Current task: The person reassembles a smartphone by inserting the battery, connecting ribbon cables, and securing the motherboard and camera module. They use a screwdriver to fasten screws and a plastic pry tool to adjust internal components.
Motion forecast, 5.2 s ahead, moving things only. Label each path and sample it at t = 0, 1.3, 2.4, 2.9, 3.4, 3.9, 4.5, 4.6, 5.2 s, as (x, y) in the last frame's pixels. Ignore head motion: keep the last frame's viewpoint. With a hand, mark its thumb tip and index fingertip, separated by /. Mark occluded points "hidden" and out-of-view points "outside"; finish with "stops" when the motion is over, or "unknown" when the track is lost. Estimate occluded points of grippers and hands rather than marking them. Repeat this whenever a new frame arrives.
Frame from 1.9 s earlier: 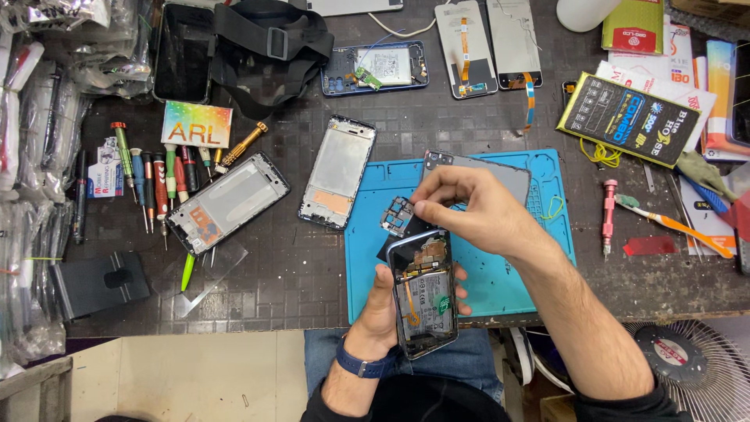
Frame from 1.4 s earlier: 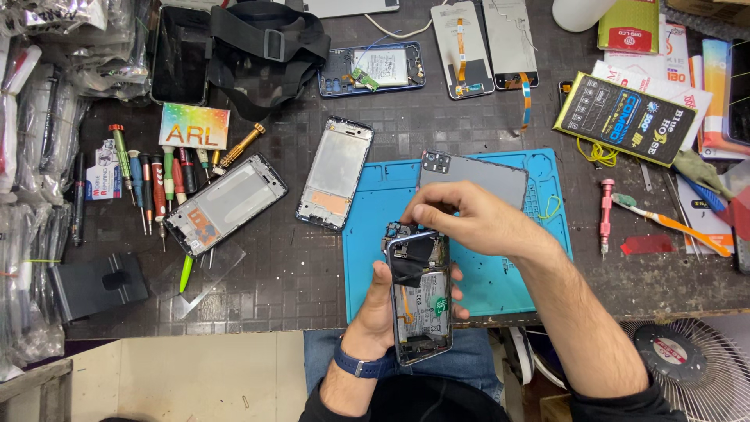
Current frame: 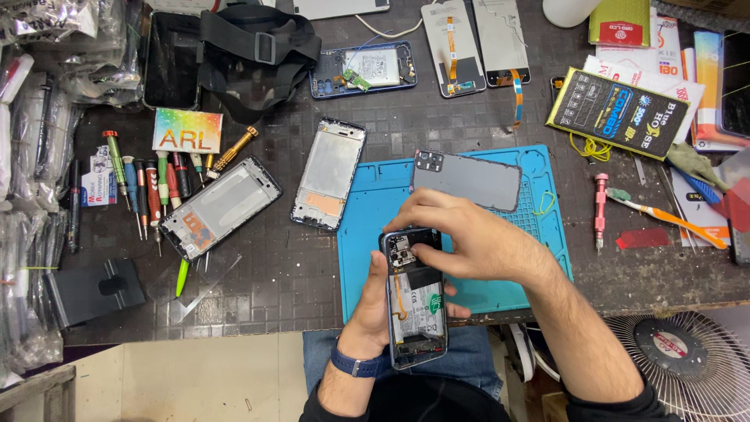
opened smartphone with exposed battery: (416, 298) (411, 294) (406, 277) (414, 279) (441, 290) (435, 276) (446, 243) (458, 243) (482, 242)
black motherboard cover: (411, 249) (405, 247) (391, 234) (405, 237) (436, 246) (420, 232) (400, 236) (411, 243) (457, 269)
left hand: (370, 252)/(438, 257) (372, 244)/(430, 244) (363, 244)/(415, 223) (377, 242)/(421, 217) (409, 253)/(443, 251) (394, 234)/(425, 226) (398, 264)/(411, 234) (416, 267)/(429, 244) (429, 261)/(402, 223)
right hand: (417, 254)/(389, 229) (411, 251)/(408, 234) (400, 340)/(450, 274) (406, 352)/(454, 280) (458, 226)/(450, 224) (468, 229)/(459, 220) (522, 248)/(498, 240) (532, 235)/(508, 229) (513, 212)/(515, 210)

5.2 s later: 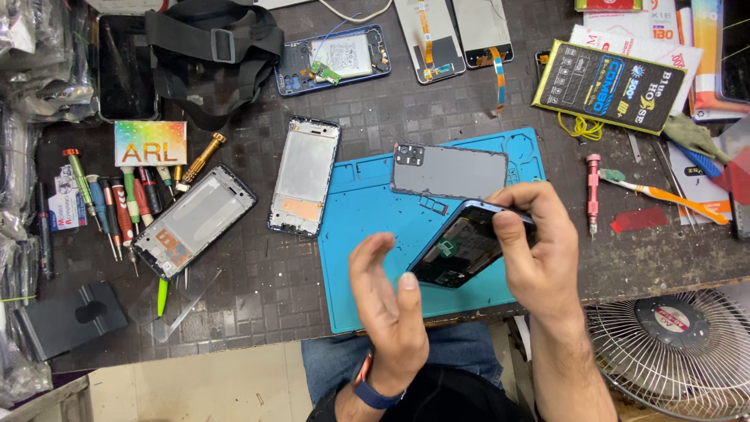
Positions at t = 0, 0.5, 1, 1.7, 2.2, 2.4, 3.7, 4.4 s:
opened smartphone with exposed battery: (465, 244) (460, 246) (458, 243) (427, 245) (446, 283) (457, 288) (471, 268) (472, 259)
black motherboard cover: (439, 274) (451, 275) (450, 271) (407, 218) (438, 335) (433, 330) hidden hidden
left hand: (407, 272)/(378, 230) (444, 219)/(448, 218) (428, 214)/(437, 210) (376, 216)/(401, 202) (456, 232)/(461, 223) (445, 233)/(466, 236) (492, 290)/(468, 268) (467, 268)/(460, 255)
right hand: (497, 213)/(500, 207) (471, 228)/(478, 228) (494, 226)/(473, 214) (458, 256)/(454, 247) (460, 324)/(454, 317) (457, 322)/(458, 315) (490, 280)/(506, 270) (474, 267)/(492, 258)

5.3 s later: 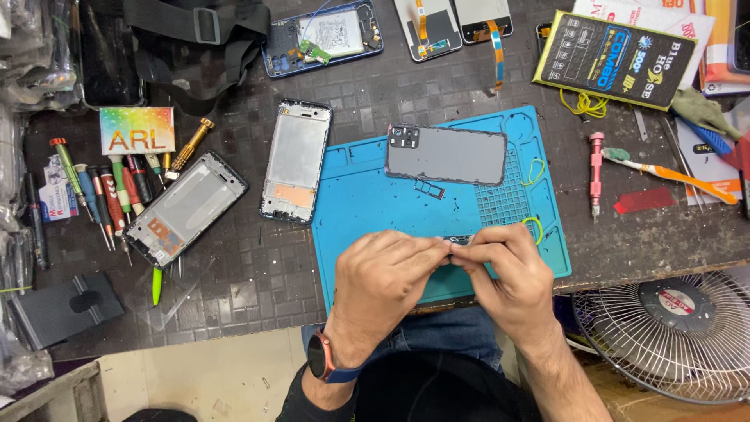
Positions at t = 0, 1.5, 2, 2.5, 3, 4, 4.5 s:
opened smartphone with exposed battery: (457, 243) (421, 246) (452, 274) (416, 264) (423, 286) (427, 292) (435, 298)
left hand: (439, 256)/(444, 246) (376, 260)/(369, 240) (394, 265)/(392, 248) (408, 268)/(398, 252) (381, 273)/(378, 251) (399, 285)/(392, 264) (383, 285)/(378, 265)
right hand: (458, 254)/(462, 246) (444, 255)/(455, 233) (470, 284)/(497, 276) (427, 292)/(466, 246) (444, 311)/(469, 296) (439, 307)/(461, 299) (605, 317)/(569, 292)

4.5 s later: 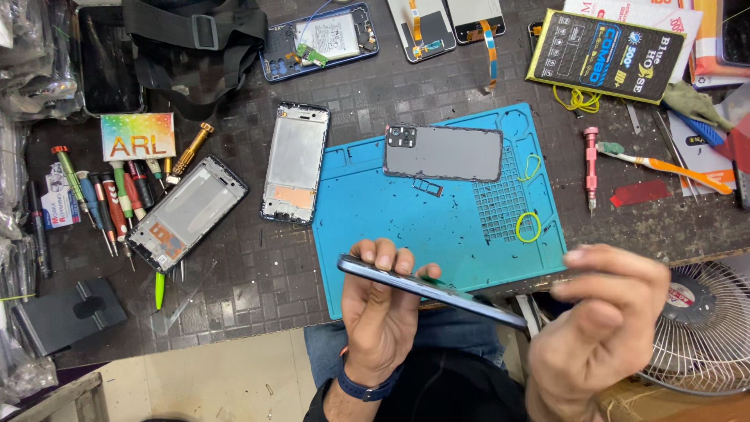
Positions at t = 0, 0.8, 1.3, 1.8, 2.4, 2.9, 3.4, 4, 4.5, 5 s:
opened smartphone with exposed battery: (431, 292) (415, 282) (425, 282) (419, 274) (480, 323) (482, 363) (472, 349) (536, 343) (577, 357) (594, 367)
black motherboard cover: hidden hidden hidden hidden (493, 334) (492, 413) (439, 376) (515, 365) (558, 391) (582, 402)
left hand: (380, 280)/(374, 262) (377, 266)/(388, 248) (389, 263)/(406, 247) (369, 267)/(381, 244) (450, 327)/(466, 323) (457, 403)/outside (335, 288)/(331, 281) (490, 364)/(513, 335) (512, 321)/(487, 266) (529, 294)/(476, 235)
right hand: (592, 297)/(559, 278) (458, 324)/(493, 297) (440, 318)/(477, 288) (467, 310)/(498, 279) (446, 296)/(462, 271) (475, 348)/(481, 324) (496, 342)/(499, 339) (543, 330)/(569, 334) (589, 363)/(614, 353) (615, 374)/(633, 367)

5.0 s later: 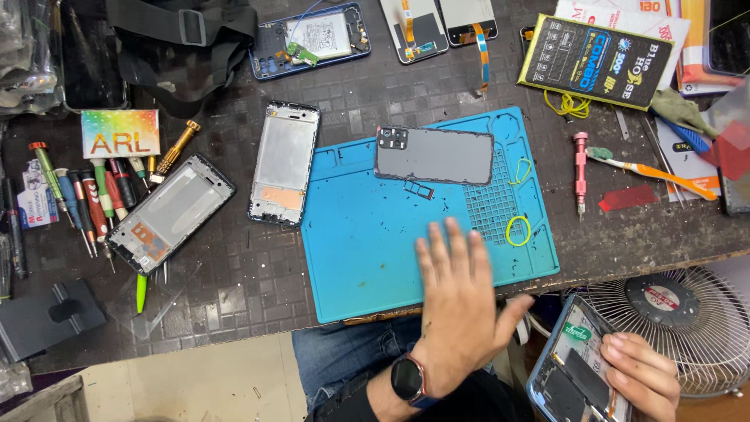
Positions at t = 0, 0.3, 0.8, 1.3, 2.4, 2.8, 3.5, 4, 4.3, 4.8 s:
opened smartphone with exposed battery: (582, 369) (592, 369) (451, 305) (418, 275) (408, 266) stops
black motherboard cover: (571, 404) (580, 405) (412, 324) (375, 287) (367, 277) stops
pink precision screwdriver: (580, 173) (580, 173) (580, 173) (580, 173) (580, 173) (580, 173) (507, 307) (496, 320) (480, 311) (423, 244)
left hand: (520, 296)/(469, 238) (533, 310)/(484, 251) (369, 275)/(366, 258) (345, 244)/(339, 231) (377, 223)/(366, 228) (328, 246)/(347, 259) (415, 282)/(433, 305) (413, 281)/(421, 301) (402, 278)/(417, 290) (322, 240)/(332, 230)
right hand: (602, 376)/(620, 369) (609, 377)/(631, 369) (481, 304)/(474, 300) (441, 290)/(427, 276) (537, 214)/(549, 201) (584, 188)/(587, 176) (476, 301)/(577, 284) (462, 310)/(540, 311) (441, 304)/(511, 298) (404, 250)/(446, 219)

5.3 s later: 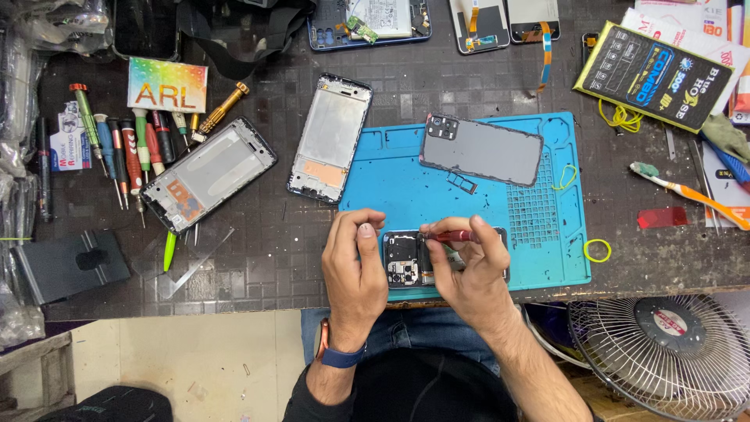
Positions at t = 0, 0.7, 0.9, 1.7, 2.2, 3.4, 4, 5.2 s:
pink precision screwdriver: (454, 236) hidden hidden hidden hidden (527, 200) (543, 197) (572, 227)
left hand: (365, 222)/(379, 219) (369, 226)/(383, 220) (368, 227)/(383, 221) (367, 227)/(382, 220) (368, 225)/(384, 220) (382, 223)/(385, 218) stops
right hand: (431, 241)/(466, 217) (423, 224)/(457, 212) (425, 232)/(443, 214) (423, 231)/(462, 224) (424, 233)/(457, 221) (491, 198)/(548, 178) (508, 192)/(566, 182) (542, 226)/(601, 210)

